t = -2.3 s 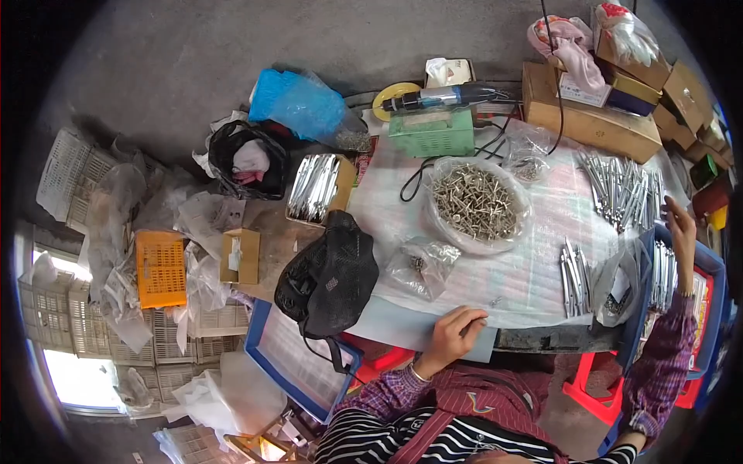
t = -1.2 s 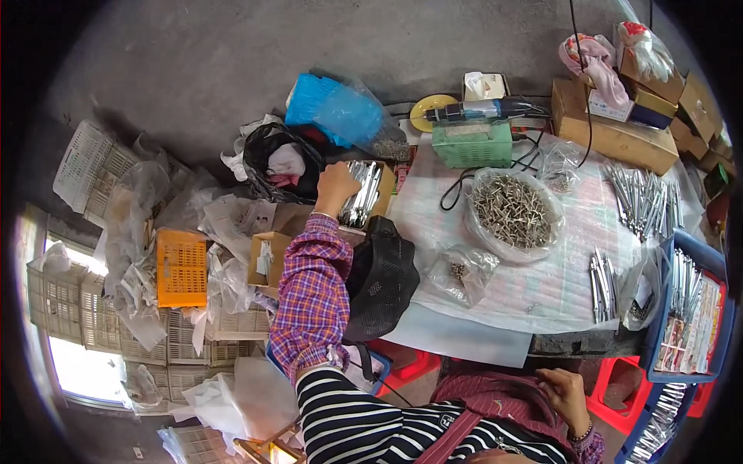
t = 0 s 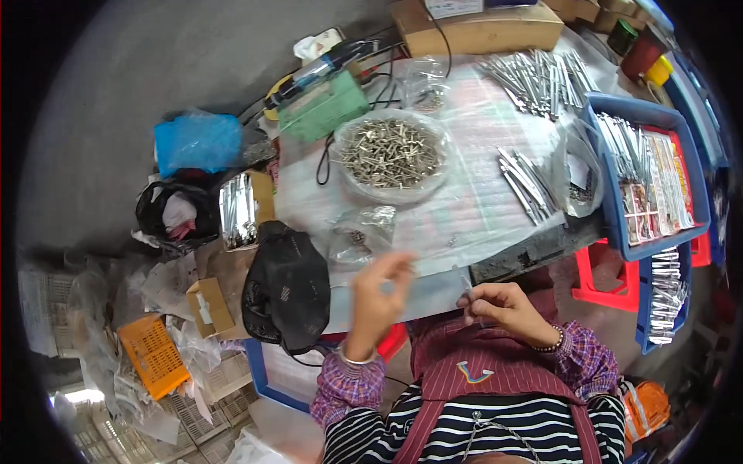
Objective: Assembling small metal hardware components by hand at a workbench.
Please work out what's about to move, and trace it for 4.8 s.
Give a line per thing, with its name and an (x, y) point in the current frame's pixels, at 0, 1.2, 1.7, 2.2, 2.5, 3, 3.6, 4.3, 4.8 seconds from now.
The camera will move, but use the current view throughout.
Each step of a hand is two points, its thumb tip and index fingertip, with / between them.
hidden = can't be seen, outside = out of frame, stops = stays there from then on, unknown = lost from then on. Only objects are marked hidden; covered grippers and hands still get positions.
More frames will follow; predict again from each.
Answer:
slim chrome metal bar: (469, 285) (447, 237) (447, 236) (459, 233) (461, 233) (471, 232) (494, 249) (493, 260) (489, 259)
tiny metal nut: hidden hidden (362, 246) (397, 252) (417, 256) (435, 254) (468, 271) (469, 282) (473, 289)
left hand: (401, 271)/(401, 261) (344, 246)/(341, 241) (360, 251)/(356, 244) (393, 256)/(389, 246) (413, 259)/(412, 250) (433, 258)/(432, 248) (462, 276)/(462, 265) (462, 287)/(462, 278) (467, 291)/(470, 280)
right hand: (473, 305)/(460, 299) (465, 242)/(458, 232) (463, 245)/(458, 235) (467, 241)/(465, 231) (471, 241)/(464, 231) (477, 240)/(471, 230) (475, 274)/(474, 266) (476, 283)/(475, 271) (474, 292)/(471, 279)

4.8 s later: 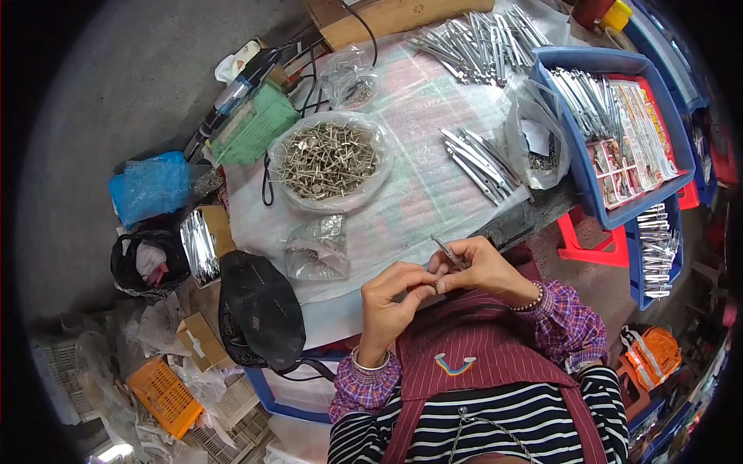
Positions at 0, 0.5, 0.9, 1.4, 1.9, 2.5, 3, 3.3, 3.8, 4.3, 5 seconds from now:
slim chrome metal bar: (448, 252) (453, 257) (439, 273) (433, 291) (429, 310) (424, 316) (422, 313) (421, 314) (419, 309) (415, 303) (413, 313)
tiny metal nut: (435, 287) (422, 272) (424, 276) (434, 286) hidden hidden hidden hidden hidden hidden hidden
left hand: (429, 289)/(430, 279) (418, 276)/(418, 268) (421, 276)/(423, 270) (425, 287)/(428, 279) (422, 303)/(428, 294) (423, 309)/(426, 299) (422, 306)/(426, 298) (421, 307)/(424, 302) (419, 297)/(424, 292) (425, 305)/(422, 293) (417, 306)/(419, 302)
right hand: (437, 290)/(432, 275) (450, 268)/(431, 258) (451, 274)/(439, 272) (453, 292)/(451, 280) (452, 305)/(447, 296) (449, 312)/(442, 304) (452, 310)/(443, 300) (452, 310)/(442, 301) (444, 306)/(441, 296) (442, 304)/(439, 293) (432, 318)/(433, 305)

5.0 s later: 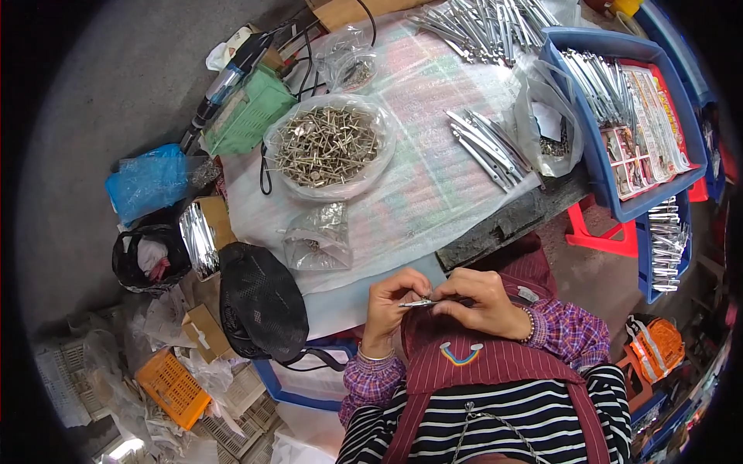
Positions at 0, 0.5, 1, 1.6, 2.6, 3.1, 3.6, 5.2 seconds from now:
slim chrome metal bar: (418, 304) (416, 304) (414, 296) (415, 303) (393, 305) (397, 300) (395, 298) (401, 290)
left hand: (422, 297)/(424, 292) (423, 293)/(425, 293) (426, 299)/(420, 288) (421, 302)/(416, 295) (382, 302)/(387, 289) (386, 295)/(390, 284) (382, 293)/(385, 280) (398, 287)/(400, 278)
right hand: (438, 309)/(439, 297) (438, 308)/(439, 297) (435, 302)/(437, 290) (433, 307)/(435, 294) (346, 134)/(332, 106) (400, 144)/(382, 140) (393, 159)/(388, 153) (426, 309)/(421, 291)

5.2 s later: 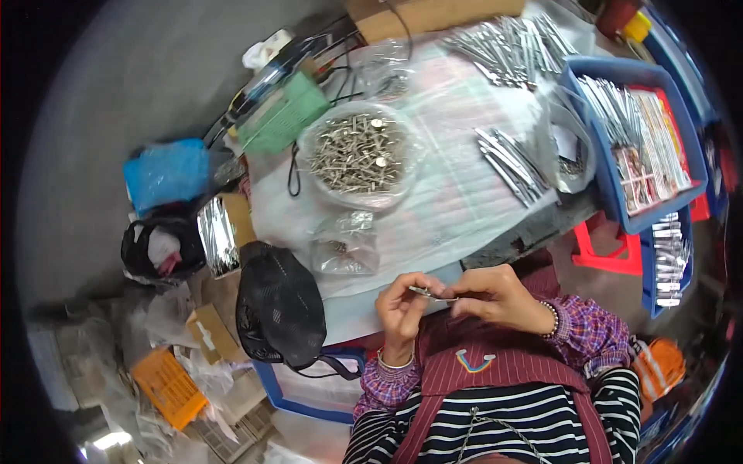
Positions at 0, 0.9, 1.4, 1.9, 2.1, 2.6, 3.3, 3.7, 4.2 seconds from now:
slim chrome metal bar: (431, 295) (436, 303) (440, 305) (439, 296) (435, 297) (425, 295) (426, 309) stops
threaded metal pin with round wheel: (449, 300) (453, 304) (455, 305) (451, 302) (450, 300) (449, 296) (453, 317) stops
left hand: (427, 292)/(429, 284) (438, 297)/(436, 292) (438, 297)/(435, 294) (433, 297)/(432, 287) (433, 299)/(431, 288) (432, 299)/(431, 290) (434, 305)/(432, 306) (432, 304)/(433, 307) (435, 314)/(428, 303)
right hand: (454, 313)/(451, 296) (462, 318)/(463, 306) (461, 320)/(459, 305) (461, 314)/(457, 301) (457, 314)/(455, 303) (456, 299)/(453, 288) (450, 320)/(451, 309) stops

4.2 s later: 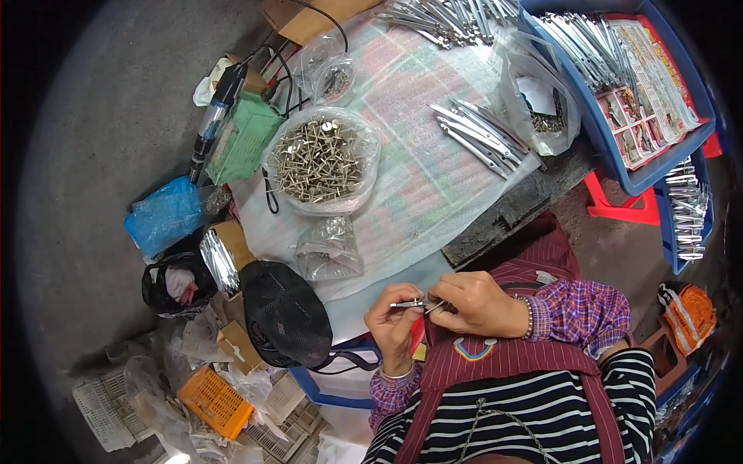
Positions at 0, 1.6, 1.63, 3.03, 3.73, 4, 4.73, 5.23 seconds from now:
slim chrome metal bar: (407, 304) (419, 309) (420, 308) (436, 297) (444, 288) (454, 286) (467, 284) (489, 281)
threaded metal pin with round wheel: (435, 306) (435, 311) (436, 311) (442, 288) (452, 281) (460, 290) (462, 295) (473, 289)
left hand: (422, 307)/(414, 296) (429, 307)/(423, 295) (430, 307)/(423, 296) (429, 289)/(431, 274) (439, 282)/(439, 268) (450, 289)/(453, 279) (458, 295)/(458, 285) (472, 294)/(470, 279)
right hand: (434, 310)/(439, 299) (452, 325)/(446, 310) (451, 324)/(446, 310) (462, 303)/(459, 296) (463, 290)/(459, 281) (471, 296)/(465, 289) (477, 301)/(475, 296) (484, 286)/(475, 285)

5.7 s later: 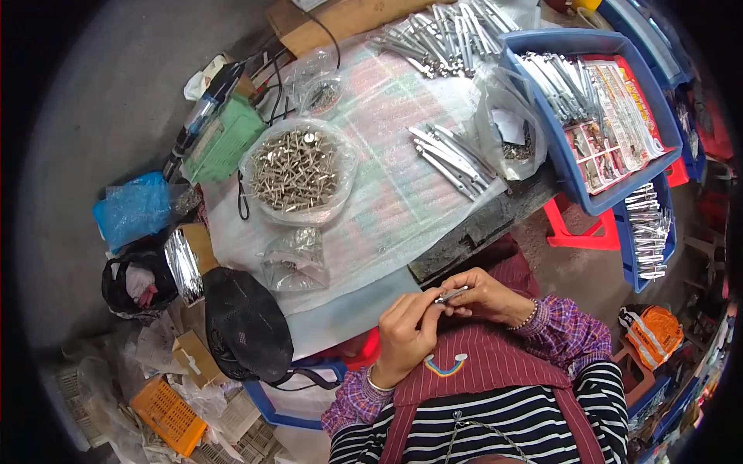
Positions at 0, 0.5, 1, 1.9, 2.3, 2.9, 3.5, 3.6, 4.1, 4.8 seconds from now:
slim chrome metal bar: (453, 293) (454, 265) (474, 245) hidden hidden hidden (502, 244) (500, 240) (490, 246) (487, 249)
threaded metal pin with round wheel: (438, 300) (367, 300) (382, 190) (385, 195) (381, 189) (457, 224) (506, 174) (512, 166) (509, 166) (486, 149)
left hand: (436, 304)/(438, 291) (377, 285)/(375, 281) (438, 201)/(454, 191) (443, 201)/(458, 194) (439, 199)/(457, 191) (469, 213)/(475, 201) (501, 154)/(505, 155) (499, 157)/(501, 158) (496, 156)/(499, 156) (489, 148)/(498, 142)
right hand: (448, 299)/(438, 300) (465, 269)/(459, 258) (488, 257)/(484, 243) (522, 187)/(516, 168) (514, 179)/(513, 169) (495, 241)/(498, 208) (505, 261)/(492, 249) (504, 258)/(488, 247) (496, 261)/(479, 254) (488, 267)/(477, 259)

